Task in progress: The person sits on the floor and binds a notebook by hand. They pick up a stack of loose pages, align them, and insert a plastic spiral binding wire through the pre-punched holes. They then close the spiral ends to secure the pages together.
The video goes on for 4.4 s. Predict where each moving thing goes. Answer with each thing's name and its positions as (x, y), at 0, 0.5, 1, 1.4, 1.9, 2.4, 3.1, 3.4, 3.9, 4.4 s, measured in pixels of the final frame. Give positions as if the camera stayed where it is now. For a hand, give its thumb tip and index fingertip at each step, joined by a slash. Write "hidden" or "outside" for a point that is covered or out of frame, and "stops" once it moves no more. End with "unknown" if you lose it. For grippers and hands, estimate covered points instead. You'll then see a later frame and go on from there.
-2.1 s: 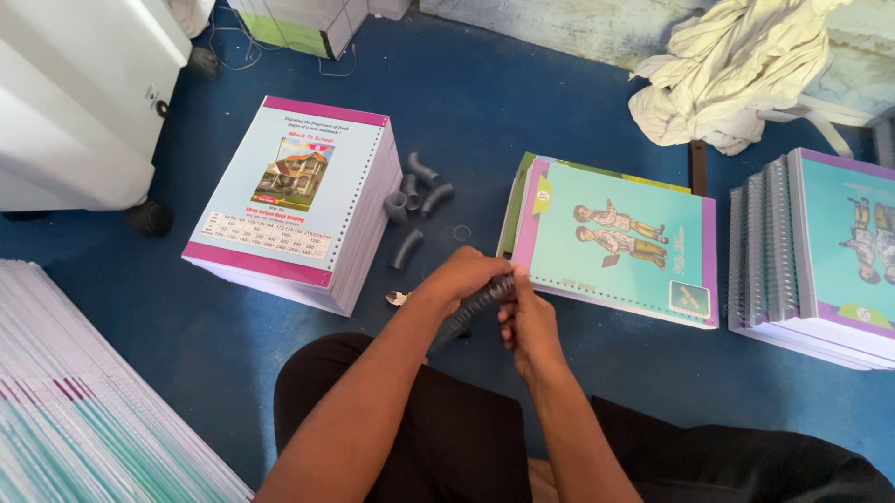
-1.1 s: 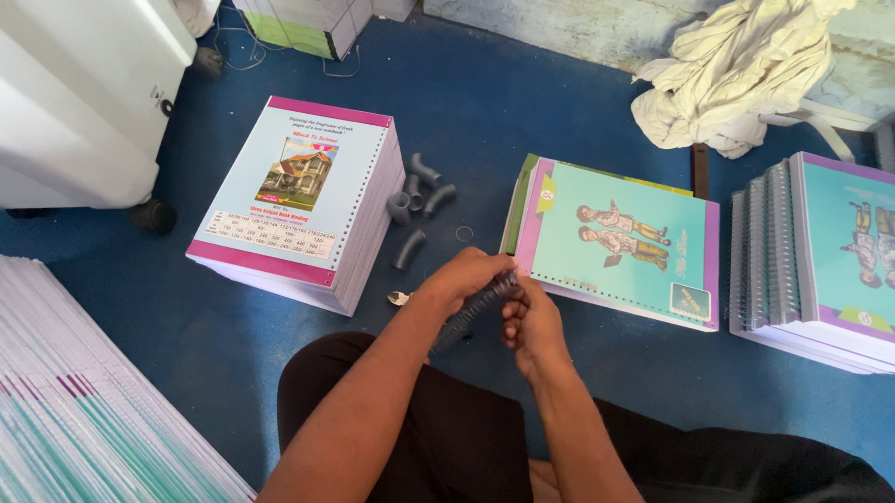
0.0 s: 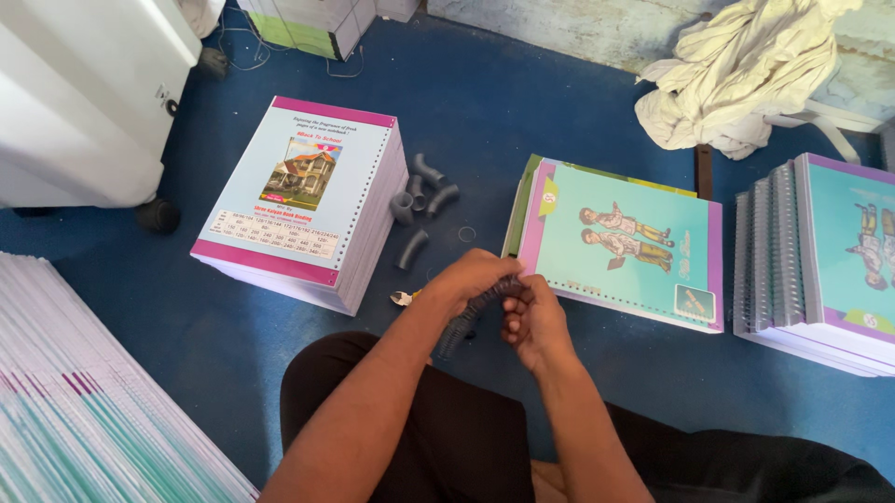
grey plastic spiral binding coil: (473, 307) (473, 305) (474, 306) (472, 307) (470, 308) (470, 309) (478, 312) (505, 304) (495, 303) (486, 315)
left hand: (520, 264)/(515, 282) (520, 263)/(520, 279) (519, 262)/(520, 278) (519, 259)/(521, 276) (520, 259)/(522, 275) (520, 260)/(524, 273) (507, 255)/(502, 272) (526, 276)/(534, 273) (525, 271)/(523, 261) (527, 277)/(523, 268)
right hand: (524, 274)/(512, 292) (518, 278)/(514, 297) (521, 283)/(516, 283) (524, 285)/(518, 281) (520, 282)/(512, 283) (519, 280)/(513, 284) (526, 307)/(522, 297) (538, 294)/(535, 285) (530, 294)/(528, 284) (534, 290)/(523, 287)

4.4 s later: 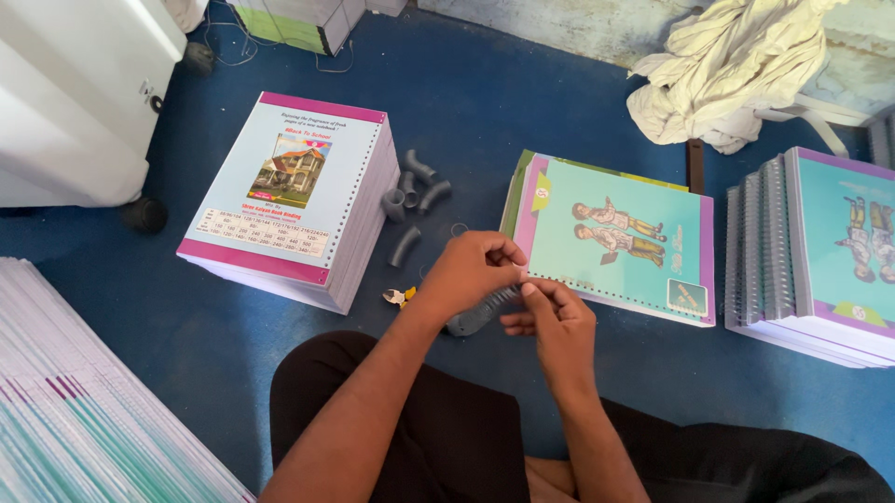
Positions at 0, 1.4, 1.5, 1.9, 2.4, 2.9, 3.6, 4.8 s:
grey plastic spiral binding coil: (481, 312) (488, 319) (489, 320) (486, 319) (546, 335) stops
unbound punched notebook with teal and purple cover: (614, 238) (614, 238) (614, 238) (614, 238) (614, 238) (623, 237) (628, 250) (667, 198)
left hand: (522, 274)/(518, 265) (514, 278)/(501, 288) (513, 279)/(501, 289) (510, 283)/(498, 291) (534, 292)/(508, 297) (519, 251)/(503, 261) (539, 245)/(537, 253) (554, 204)/(537, 144)
right hand: (530, 287)/(519, 284) (522, 290)/(511, 289) (522, 291)/(511, 290) (522, 293)/(512, 291) (581, 288)/(579, 291) (707, 270)/(738, 273) (693, 277)/(687, 273) (729, 241)/(747, 191)

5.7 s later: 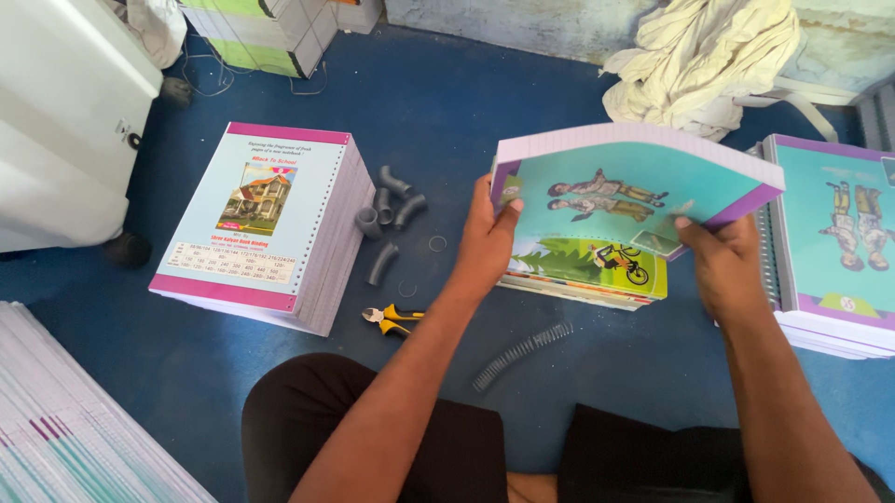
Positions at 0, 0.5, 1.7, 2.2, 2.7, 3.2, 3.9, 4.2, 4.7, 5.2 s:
grey plastic spiral binding coil: (519, 351) (519, 351) (519, 351) (519, 351) (519, 351) (543, 362) (466, 340) (454, 327) (457, 318) (459, 317)
unbound punched notebook with teal and purple cover: (626, 189) (627, 194) (600, 239) (602, 243) stops
left hand: (519, 200)/(513, 172) (518, 200)/(515, 179) (527, 231)/(502, 227) (538, 227)/(497, 206) (554, 357)/(540, 345) (539, 372)/(529, 343) (467, 351)/(457, 315) (459, 344)/(449, 311) (473, 332)/(473, 295) (482, 317)/(482, 302)
right hand: (678, 224)/(688, 195) (679, 225)/(687, 198) (664, 244)/(680, 236) (671, 240)/(734, 220) (690, 290)/(711, 266) (665, 318)/(677, 296) (525, 349)/(524, 337) (496, 333)/(496, 324) (495, 323)/(490, 318) (498, 321)/(491, 317)

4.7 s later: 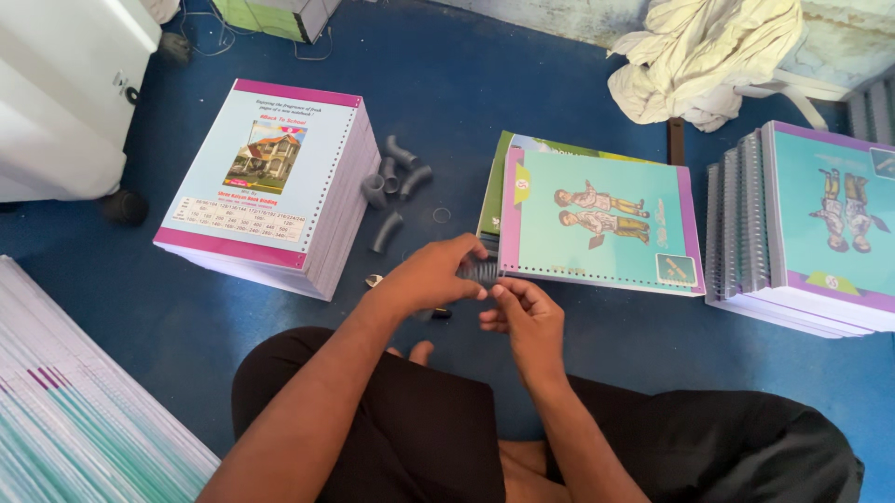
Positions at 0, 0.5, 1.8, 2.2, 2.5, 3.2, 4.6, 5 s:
grey plastic spiral binding coil: (468, 275) (470, 275) (453, 297) stops
left hand: (479, 294)/(479, 259) (488, 281)/(486, 268) (499, 257)/(501, 275) stops
right hand: (500, 287)/(494, 283) (503, 286)/(495, 283) (508, 278)/(497, 280) (509, 276)/(488, 286) (506, 274)/(485, 287) (511, 272)/(489, 287) stops

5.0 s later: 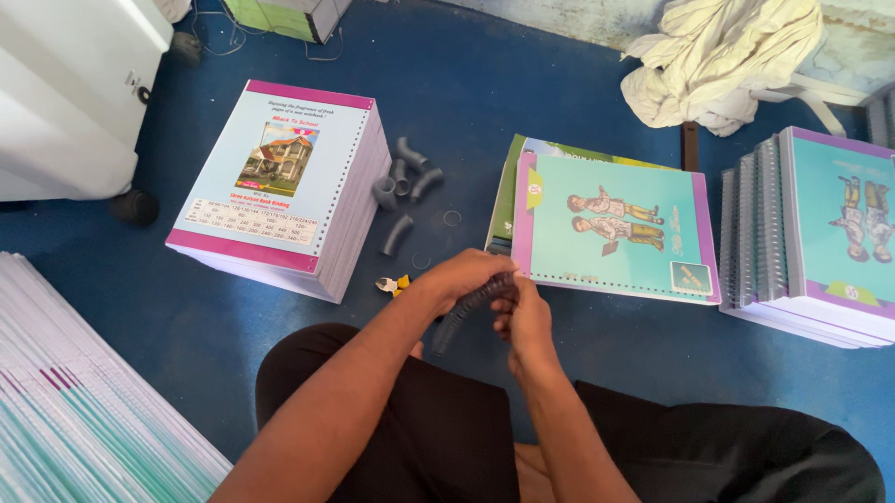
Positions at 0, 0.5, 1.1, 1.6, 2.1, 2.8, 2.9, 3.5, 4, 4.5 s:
left hand: (513, 262)/(518, 282) (509, 282)/(502, 259) (508, 260)/(498, 273) (501, 264)/(502, 274) (505, 285)/(503, 256) (512, 272)/(504, 263) (511, 286)/(502, 255) (512, 269)/(502, 267) (510, 287)/(507, 254) (509, 279)/(499, 258)

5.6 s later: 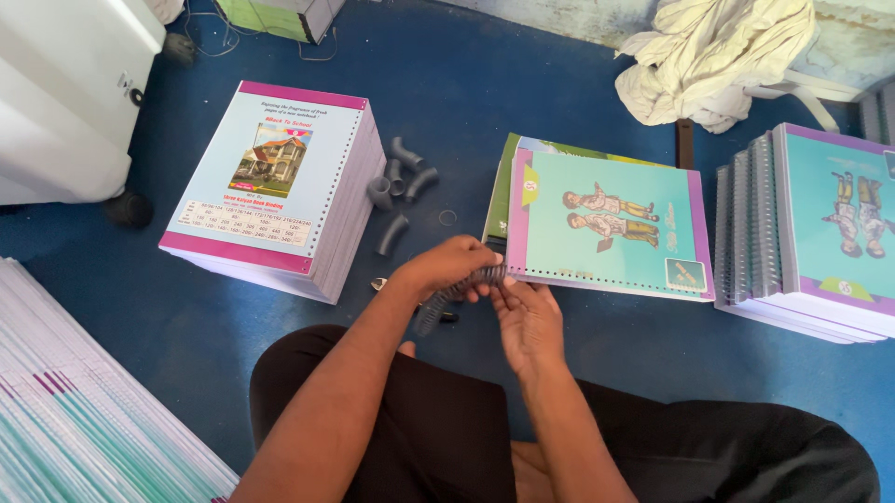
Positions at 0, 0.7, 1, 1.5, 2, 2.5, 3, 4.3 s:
left hand: (499, 256)/(492, 263) (499, 260)/(494, 261) (504, 287)/(494, 250) (509, 267)/(498, 261) (500, 292)/(497, 245) (505, 265)/(497, 261) (502, 276)/(496, 260) (509, 290)/(496, 257)
right hand: (511, 277)/(514, 265) (523, 268)/(508, 277) (526, 265)/(506, 286) (529, 268)/(510, 276) (532, 266)/(507, 283) (531, 269)/(514, 276) (528, 266)/(510, 275) (521, 272)/(520, 275)

